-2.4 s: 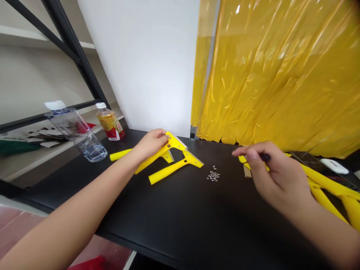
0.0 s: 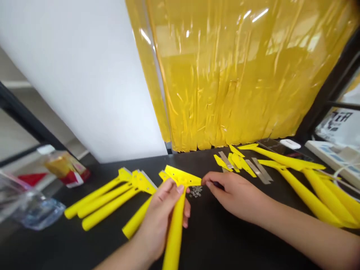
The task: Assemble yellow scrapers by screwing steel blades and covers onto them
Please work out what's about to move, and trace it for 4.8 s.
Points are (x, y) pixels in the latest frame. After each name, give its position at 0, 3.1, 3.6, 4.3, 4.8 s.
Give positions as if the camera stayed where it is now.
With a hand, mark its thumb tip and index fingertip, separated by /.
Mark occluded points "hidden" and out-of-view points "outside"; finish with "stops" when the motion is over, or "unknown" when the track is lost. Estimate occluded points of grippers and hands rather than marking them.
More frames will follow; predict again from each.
yellow scraper body with handle: (178, 214) hidden (154, 218) stops
yellow blade cover plate: (222, 163) (222, 163) (222, 163) (222, 162) (226, 172)
small dark-handled screwdriver: (217, 184) hidden hidden hidden (225, 156)
right hand: (210, 184)/(205, 190) (248, 165)/(235, 159) unknown

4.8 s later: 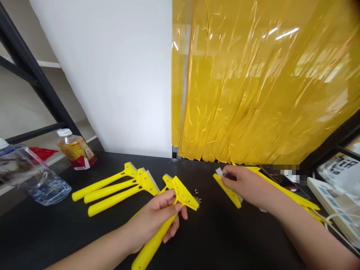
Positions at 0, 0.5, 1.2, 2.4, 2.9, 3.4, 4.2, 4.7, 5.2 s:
yellow scraper body with handle: (162, 227) (163, 237) (165, 244) (159, 239) (158, 245) (157, 230) (158, 237) (160, 247) (163, 249)
steel scraper blade: (224, 178) (222, 226) (210, 219) (190, 198) (186, 201) (179, 194) (184, 201) (189, 213) (191, 213)
yellow blade cover plate: (228, 192) (218, 234) (206, 257) (206, 257) (206, 257) (206, 259) (205, 215) (198, 215) (193, 220)
small dark-handled screwdriver: (229, 176) (218, 213) (215, 199) (207, 206) (206, 209) (220, 247) (217, 218) (209, 212) (203, 214)
left hand: (185, 202)/(184, 213) (188, 210)/(185, 217) (191, 214)/(190, 222) (184, 202)/(183, 218) (185, 204)/(184, 220) (179, 192)/(179, 205) (184, 196)/(182, 210) (189, 207)/(187, 220) (187, 208)/(190, 225)
right hand: (224, 179)/(227, 184) (212, 225)/(219, 225) (201, 205)/(212, 214) (194, 208)/(198, 214) (191, 214)/(202, 221) (208, 258)/(216, 250) (197, 227)/(209, 222) (193, 214)/(197, 212) (185, 221)/(198, 223)

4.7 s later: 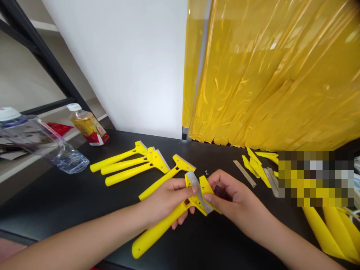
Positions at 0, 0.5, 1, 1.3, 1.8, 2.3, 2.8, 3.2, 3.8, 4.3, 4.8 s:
yellow scraper body with handle: (170, 218) (174, 221) (171, 217) (171, 220) (169, 204) (183, 226) (171, 203) (172, 204) (175, 210) (173, 205) (173, 203)
steel scraper blade: (199, 192) (201, 192) (199, 185) (200, 186) (206, 187) (205, 172) (190, 164) (189, 166) (194, 171) (189, 166) (189, 164)
yellow blade cover plate: (209, 194) (203, 198) (196, 193) (196, 192) (202, 190) (201, 178) (187, 171) (187, 172) (192, 178) (188, 172) (187, 171)
small dark-handled screwdriver: (222, 193) (214, 194) (216, 193) (216, 193) (225, 188) (235, 182) (228, 185) (223, 188) (217, 191) (222, 187) (222, 185)
left hand: (200, 186)/(197, 198) (198, 187)/(200, 202) (197, 184)/(195, 198) (201, 195)/(195, 201) (187, 197)/(199, 191) (211, 181)/(213, 203) (189, 169)/(189, 192) (190, 171)/(189, 192) (194, 177)/(192, 200) (190, 172)/(189, 191) (190, 171)/(188, 191)
right hand: (204, 193)/(208, 191) (195, 199)/(208, 201) (202, 196)/(206, 202) (202, 196)/(207, 202) (207, 198)/(217, 213) (222, 187)/(233, 197) (216, 191)/(199, 182) (208, 195)/(197, 187) (206, 188)/(205, 195) (206, 186)/(206, 195) (200, 216)/(197, 222)

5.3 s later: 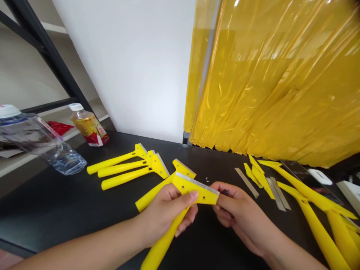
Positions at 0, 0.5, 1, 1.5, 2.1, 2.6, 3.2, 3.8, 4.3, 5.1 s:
yellow scraper body with handle: (174, 224) (173, 217) (173, 220) (173, 216) (169, 213) stops
steel scraper blade: (197, 183) (195, 178) (197, 180) (195, 176) (187, 168) (188, 172) stops
yellow blade cover plate: (195, 191) (192, 185) (194, 187) (193, 183) (186, 174) (187, 177) stops
small dark-handled screwdriver: (224, 192) (224, 197) (223, 202) (232, 190) (242, 178) (229, 181) (226, 183) (228, 182) (230, 178) (230, 181)
left hand: (197, 191)/(193, 218) (197, 186)/(191, 207) (197, 189)/(193, 203) (195, 184)/(191, 201) (189, 174)/(185, 192) (191, 178)/(186, 194) (192, 179)/(185, 194) unknown
right hand: (210, 193)/(213, 199) (214, 190)/(218, 203) (215, 185)/(215, 202) (215, 187)/(218, 205) (230, 175)/(223, 177) (223, 181)/(223, 182) (220, 183)/(219, 184) (221, 182)/(221, 183) (223, 178)/(223, 179) (222, 181)/(222, 182)

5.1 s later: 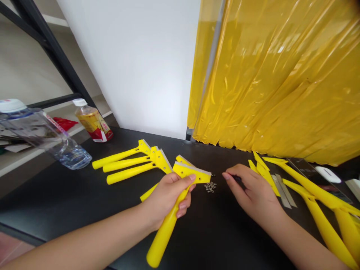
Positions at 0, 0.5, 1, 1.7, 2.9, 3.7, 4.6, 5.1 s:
steel scraper blade: (193, 168) (193, 168) (193, 168) (193, 168) (197, 174) stops
yellow blade cover plate: (192, 173) (192, 173) (192, 173) (191, 173) (194, 180) stops
small dark-handled screwdriver: (234, 177) (234, 177) (237, 176) (236, 177) (239, 196) (227, 200) (228, 195) (226, 195)
small silver screw: (214, 175) (215, 176) (217, 175) (216, 176) (203, 185) stops
left hand: (196, 175)/(190, 191) (196, 174)/(190, 191) (195, 175)/(190, 191) (195, 174)/(190, 190) (200, 181)/(192, 194) stops
right hand: (226, 178)/(226, 178) (226, 178)/(226, 178) (229, 176)/(229, 176) (228, 178)/(227, 179) (235, 197)/(232, 198) (227, 203)/(233, 211) (229, 201)/(231, 207) (227, 201)/(230, 206)

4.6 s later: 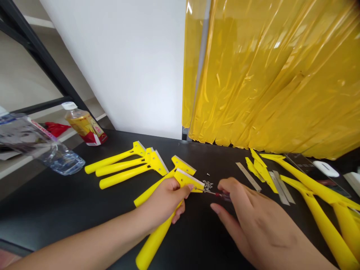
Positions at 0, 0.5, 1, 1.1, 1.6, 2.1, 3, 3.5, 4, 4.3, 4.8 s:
yellow scraper body with handle: (167, 218) (167, 218) (168, 218) (167, 218) (167, 217) (173, 205) (186, 222) (186, 217) (184, 217) (177, 201) (174, 199)
steel scraper blade: (191, 177) (190, 176) (191, 177) (190, 176) (189, 176) (191, 166) (219, 196) (218, 196) (216, 192) (201, 167) (196, 163)
yellow blade cover plate: (188, 182) (188, 182) (189, 182) (188, 181) (187, 181) (189, 172) (213, 203) (212, 203) (211, 199) (198, 174) (193, 169)
small dark-handled screwdriver: (222, 196) (220, 197) (221, 199) (221, 195) (220, 197) (222, 182) (229, 192) (236, 182) (242, 173) (246, 167) (242, 170)
small silver screw: (195, 188) (195, 188) (196, 188) (194, 187) (195, 186) (197, 174) (220, 212) (218, 213) (218, 208) (207, 181) (202, 174)
left hand: (195, 184)/(186, 196) (194, 183)/(186, 195) (194, 184)/(185, 195) (194, 184)/(185, 194) (193, 182)/(185, 194) (184, 172)/(190, 177) (205, 196)/(208, 209) (206, 197)/(206, 209) (201, 193)/(201, 192) (187, 174)/(186, 182) (184, 169)/(183, 177)
right hand: (223, 203)/(226, 209) (221, 202)/(224, 208) (221, 202)/(227, 211) (222, 202)/(227, 208) (217, 201)/(226, 208) (223, 183)/(213, 180) (210, 188)/(212, 197) (216, 188)/(209, 199) (219, 187)/(209, 191) (235, 166)/(231, 167) (230, 168)/(235, 173)

